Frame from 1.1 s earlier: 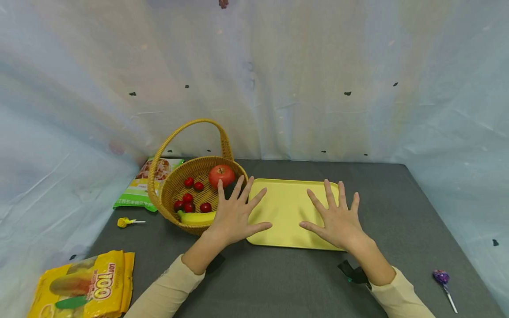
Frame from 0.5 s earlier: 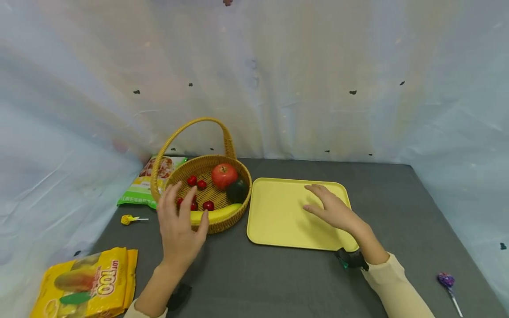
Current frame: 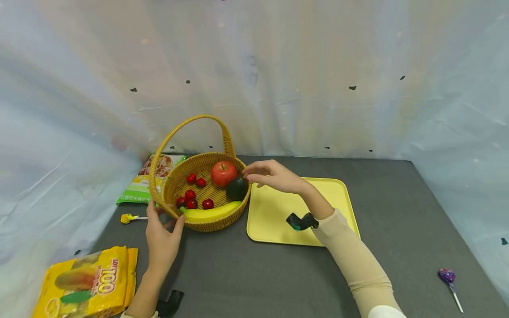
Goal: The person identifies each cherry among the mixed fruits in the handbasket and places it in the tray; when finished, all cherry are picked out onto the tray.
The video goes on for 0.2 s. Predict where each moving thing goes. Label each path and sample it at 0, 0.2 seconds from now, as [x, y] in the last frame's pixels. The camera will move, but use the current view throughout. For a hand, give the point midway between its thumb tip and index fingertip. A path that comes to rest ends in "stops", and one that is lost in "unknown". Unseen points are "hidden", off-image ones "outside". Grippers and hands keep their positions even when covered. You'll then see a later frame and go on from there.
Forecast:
right hand: [242, 178] [219, 180]

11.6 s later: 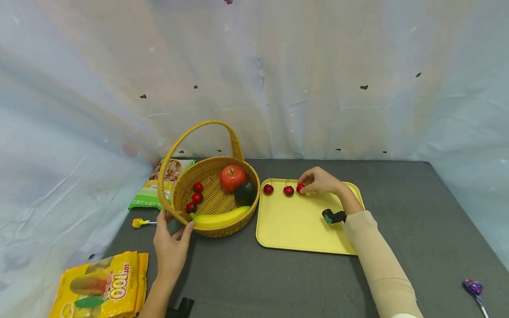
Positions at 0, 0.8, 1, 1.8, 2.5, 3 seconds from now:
right hand: [297, 189] [295, 183] [297, 181] [299, 191] [273, 171] [194, 181]

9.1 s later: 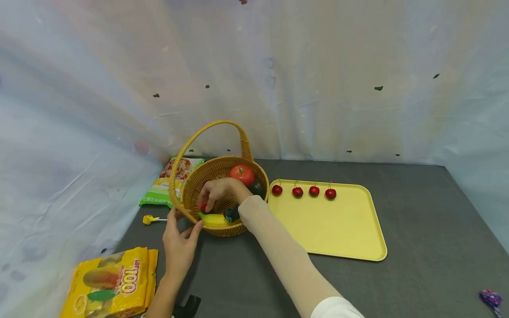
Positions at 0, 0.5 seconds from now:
red cherry: [204, 207] [208, 179]
right hand: [198, 210] [198, 184]

